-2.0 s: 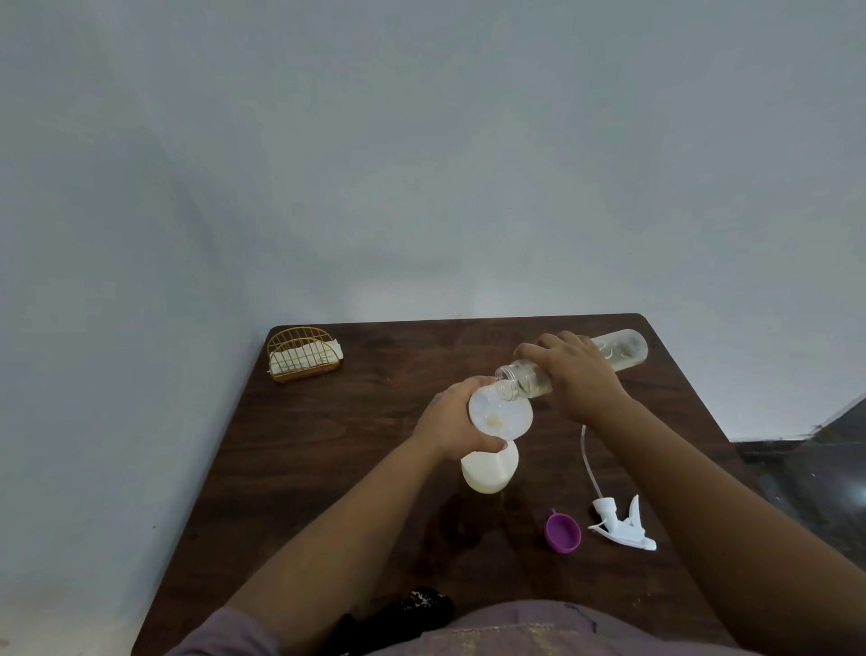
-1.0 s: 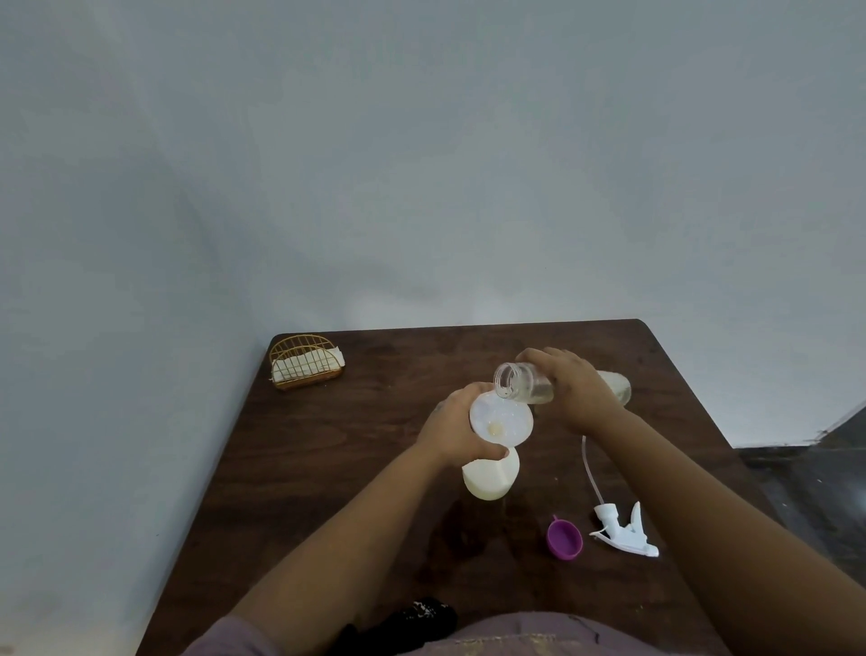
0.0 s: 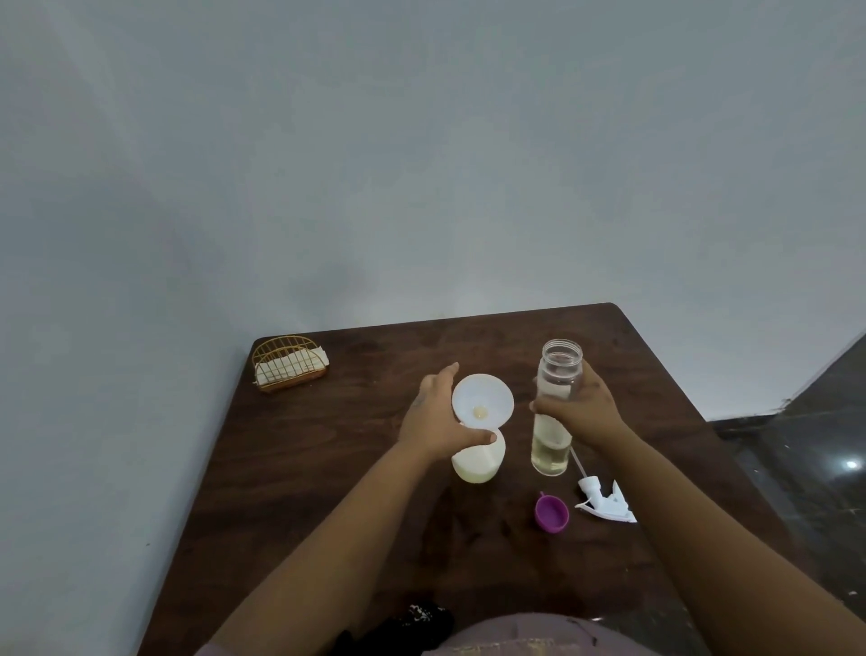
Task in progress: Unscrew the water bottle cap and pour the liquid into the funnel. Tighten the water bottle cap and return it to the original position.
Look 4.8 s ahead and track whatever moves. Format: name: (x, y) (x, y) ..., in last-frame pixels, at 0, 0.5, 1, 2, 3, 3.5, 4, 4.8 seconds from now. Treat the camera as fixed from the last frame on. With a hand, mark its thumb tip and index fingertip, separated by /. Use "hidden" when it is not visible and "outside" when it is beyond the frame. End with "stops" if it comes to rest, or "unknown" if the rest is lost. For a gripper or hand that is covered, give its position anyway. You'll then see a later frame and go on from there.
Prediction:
clear water bottle: (555, 410) (524, 466) (399, 503) (368, 482) stops
purple bottle cap: (551, 513) (551, 513) (551, 513) (468, 515) (357, 439) (368, 439) (355, 437) (358, 440)
left hand: (496, 435)/(453, 363) (485, 436)/(462, 392) (426, 502)/(414, 457) (394, 476)/(381, 440) (389, 479)/(380, 428) (386, 483)/(383, 430) (382, 478)/(381, 444) (385, 487)/(383, 439)
right hand: (533, 409)/(543, 375) (499, 458)/(519, 414) (383, 504)/(411, 467) (455, 518)/(478, 483) (343, 442)/(354, 411) (351, 457)/(360, 419) (343, 456)/(347, 427) (352, 456)/(355, 432)

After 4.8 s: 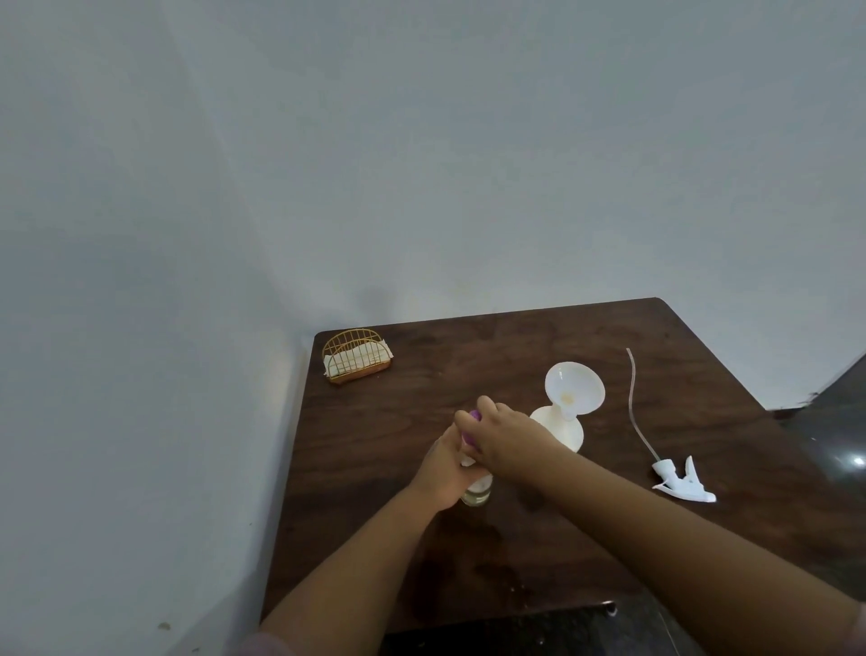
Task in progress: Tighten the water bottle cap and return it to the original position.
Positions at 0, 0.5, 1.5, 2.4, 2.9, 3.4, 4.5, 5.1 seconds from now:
left hand: (490, 467)/(481, 423) (496, 460)/(487, 421) (490, 461)/(487, 432) (493, 456)/(483, 429) (492, 461)/(486, 418) (493, 460)/(485, 435) (487, 451)/(481, 446) (483, 452)/(478, 446)
right hand: (466, 436)/(464, 415) (467, 416)/(506, 450) (453, 430)/(459, 413) (472, 443)/(473, 431) (458, 422)/(472, 411) (455, 441)/(458, 426) (455, 420)/(468, 415) (453, 415)/(465, 416)

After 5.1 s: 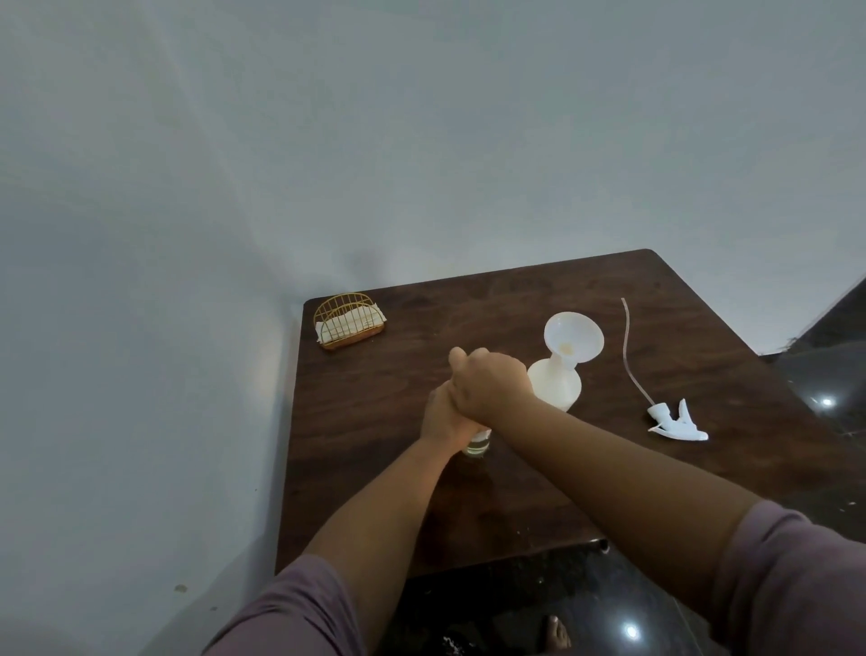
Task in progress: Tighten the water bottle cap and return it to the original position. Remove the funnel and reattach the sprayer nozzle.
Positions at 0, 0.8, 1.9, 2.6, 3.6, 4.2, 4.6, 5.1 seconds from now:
clear water bottle: (474, 418) (481, 419) (406, 267) (403, 265) (405, 254) (420, 267) stops
purple bottle cap: hidden (475, 376) (401, 223) (397, 230) (400, 220) (411, 229) stops
left hand: (485, 404)/(480, 399) (508, 434)/(468, 399) (417, 264)/(397, 251) (411, 262)/(391, 242) (419, 258)/(389, 239) (537, 326)/(508, 308) (536, 377)/(518, 348) (574, 362)/(554, 348)
right hand: (454, 369)/(466, 370) (458, 407)/(461, 345) (392, 247)/(404, 226) (390, 249)/(402, 228) (416, 253)/(429, 219) (519, 307)/(524, 271) (549, 367)/(548, 306) (554, 350)/(544, 308)

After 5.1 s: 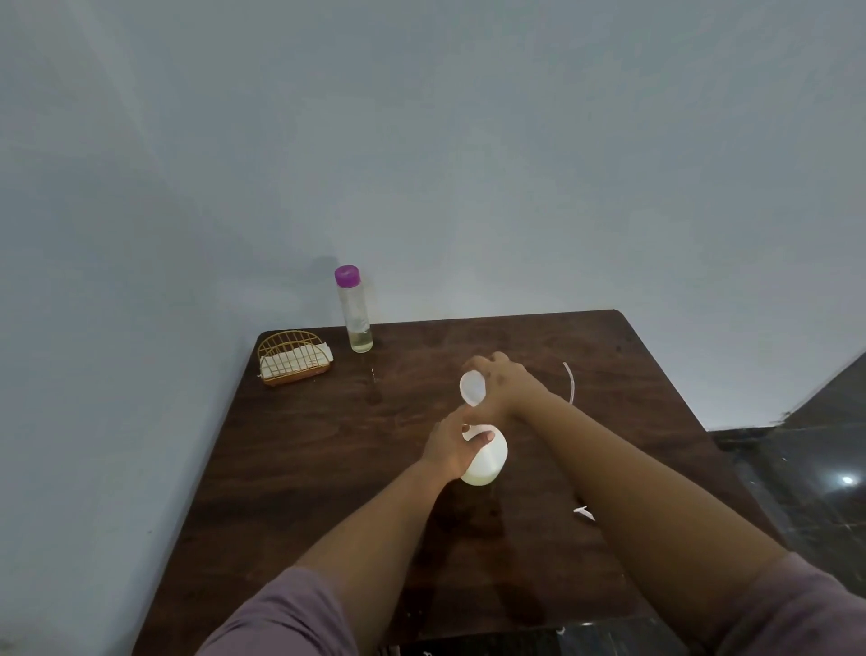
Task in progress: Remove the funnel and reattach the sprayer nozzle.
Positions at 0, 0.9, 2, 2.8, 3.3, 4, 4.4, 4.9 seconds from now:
white plastic funnel: (484, 388) (481, 396) (491, 393) (498, 386) (500, 387) (496, 391) (507, 374) (433, 352)
left hand: (492, 429)/(479, 411) (489, 435)/(477, 418) (488, 437)/(475, 410) (486, 437)/(479, 409) (487, 436)/(478, 407) (486, 436)/(475, 406) (490, 444)/(464, 401) (428, 360)/(419, 345)
right hand: (461, 416)/(463, 369) (464, 424)/(458, 380) (517, 384)/(508, 387) (523, 379)/(513, 376) (526, 385)/(515, 384) (526, 391)/(516, 404) (535, 379)/(522, 384) (478, 331)/(468, 342)

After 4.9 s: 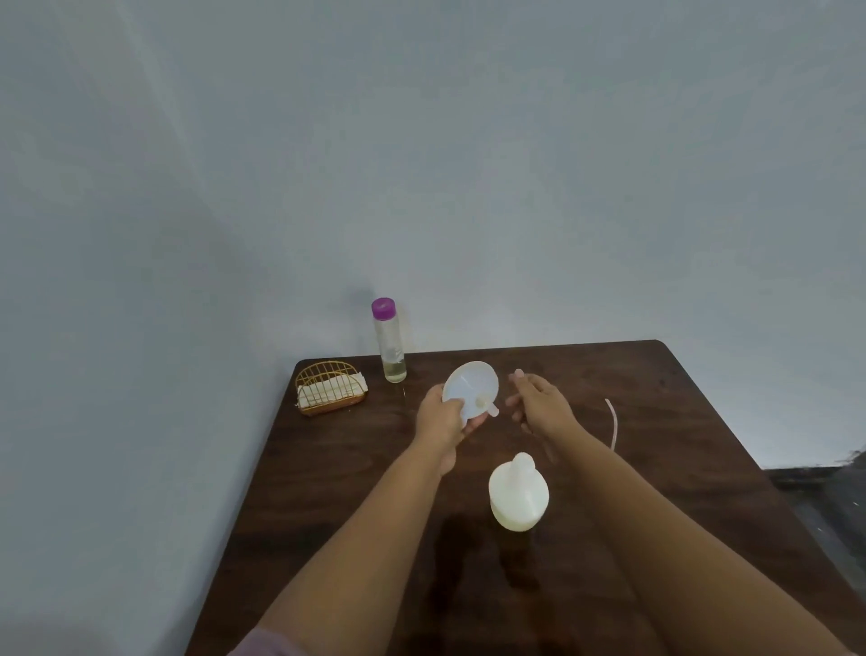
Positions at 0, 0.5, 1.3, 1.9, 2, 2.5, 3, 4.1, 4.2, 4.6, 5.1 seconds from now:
white plastic funnel: (471, 391) (442, 364) (456, 354) (460, 368) stops
left hand: (466, 399)/(457, 382) (428, 340)/(440, 360) (457, 366)/(443, 348) (460, 374)/(445, 359) (459, 375)/(445, 359) (450, 374)/(432, 355) (387, 383)/(375, 379) (328, 466)/(305, 441) (345, 449)/(323, 424) (461, 442)/(460, 401) (527, 489)/(521, 450)
right hand: (518, 371)/(507, 381) (452, 352)/(441, 381) (453, 367)/(466, 343) (459, 380)/(470, 352) (460, 382)/(471, 353) (469, 370)/(477, 346) (410, 379)/(408, 369) (382, 390)/(378, 382) (392, 391)/(389, 384) (490, 393)/(484, 389) (586, 522)/(629, 491)

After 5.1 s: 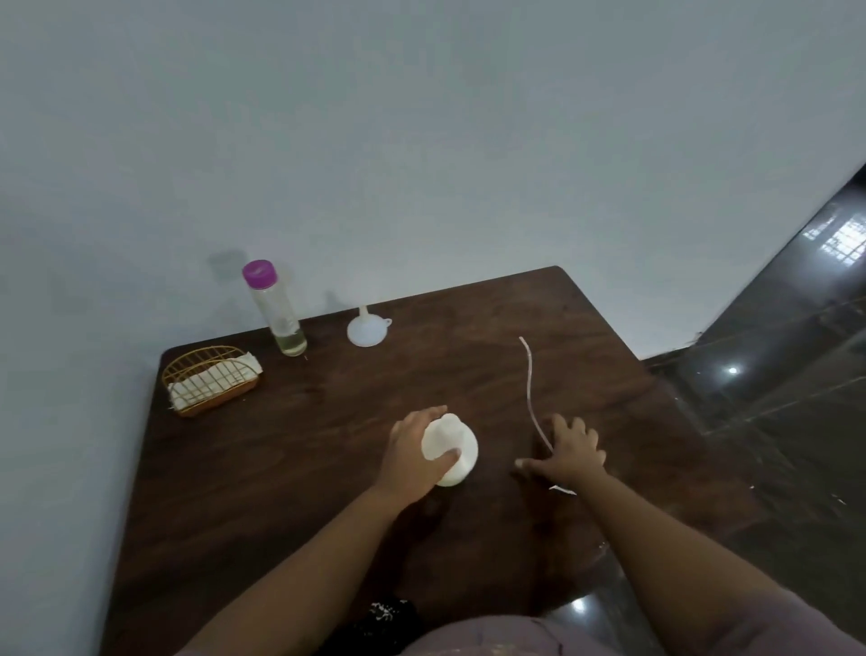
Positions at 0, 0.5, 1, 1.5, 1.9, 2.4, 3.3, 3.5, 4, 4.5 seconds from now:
white sprayer nozzle with tube: (568, 473) (568, 461) (641, 491) (675, 491) (680, 483) (599, 474) (451, 415) (453, 418) (455, 418) (444, 422)
left hand: (456, 449)/(445, 409) (468, 443)/(444, 410) (464, 435)/(419, 397) (459, 429)/(440, 398) (458, 427)/(446, 410) (460, 432)/(446, 414) (451, 442)/(448, 425) (450, 442)/(445, 413) (458, 437)/(446, 422) (443, 442)/(446, 420)
right hand: (515, 462)/(549, 422) (541, 463)/(544, 451) (627, 468)/(586, 440) (687, 469)/(629, 437) (685, 464)/(635, 430) (576, 451)/(567, 437) (448, 430)/(440, 417) (448, 426)/(443, 426) (457, 423)/(436, 401) (428, 444)/(457, 436)

